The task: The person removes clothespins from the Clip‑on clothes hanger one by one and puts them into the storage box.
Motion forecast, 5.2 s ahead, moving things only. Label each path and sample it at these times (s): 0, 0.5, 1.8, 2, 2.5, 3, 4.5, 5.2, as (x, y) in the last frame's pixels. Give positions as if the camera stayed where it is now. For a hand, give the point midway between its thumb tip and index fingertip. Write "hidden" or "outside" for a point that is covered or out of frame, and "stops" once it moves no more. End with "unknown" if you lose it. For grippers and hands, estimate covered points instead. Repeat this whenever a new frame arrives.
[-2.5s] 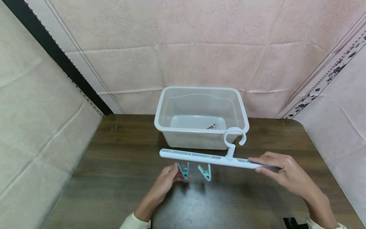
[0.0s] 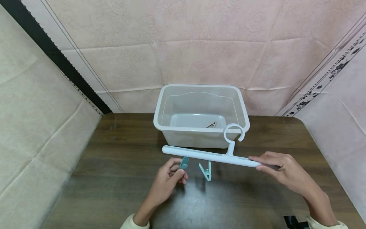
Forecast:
dark teal clothespin: (184, 164) (185, 169) (183, 141) (182, 136) (176, 121) (177, 111) hidden hidden
left hand: (184, 167) (184, 173) (184, 144) (182, 139) (178, 122) (178, 112) (180, 112) (180, 121)

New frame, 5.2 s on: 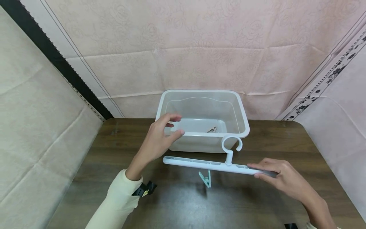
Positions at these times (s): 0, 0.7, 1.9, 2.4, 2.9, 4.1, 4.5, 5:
light mint clothespin: (206, 179) (206, 179) (206, 179) (206, 179) (202, 179) (198, 178) (199, 175) (199, 174)
left hand: (181, 125) (181, 143) (192, 181) (198, 179) (203, 173) (199, 177) (202, 178) (202, 176)
right hand: (251, 172) (250, 171) (249, 170) (248, 170) (248, 170) (246, 169) stops

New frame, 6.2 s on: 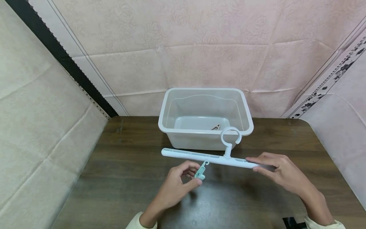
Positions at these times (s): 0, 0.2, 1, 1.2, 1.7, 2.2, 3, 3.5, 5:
white plastic clothes hanger: (226, 160) (227, 159) (227, 160) (228, 160) (228, 160) (228, 162) (228, 162) (229, 162) (223, 177)
light mint clothespin: (200, 172) (198, 168) (190, 138) (190, 134) (188, 126) (187, 120) (188, 116) (187, 115) (189, 126)
left hand: (202, 175) (199, 169) (191, 141) (190, 137) (188, 129) (188, 122) (188, 118) (186, 117) (179, 133)
right hand: (249, 165) (249, 165) (250, 166) (250, 166) (251, 166) (251, 166) (252, 168) (254, 169) (248, 180)

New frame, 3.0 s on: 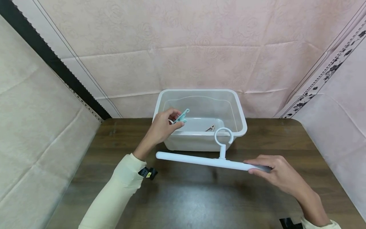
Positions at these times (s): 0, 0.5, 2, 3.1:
white plastic clothes hanger: (222, 163) (223, 163) (217, 178) (201, 193)
light mint clothespin: (181, 118) (180, 117) (182, 128) (182, 128)
left hand: (181, 119) (180, 118) (172, 135) (175, 150)
right hand: (246, 169) (247, 170) (242, 181) (221, 193)

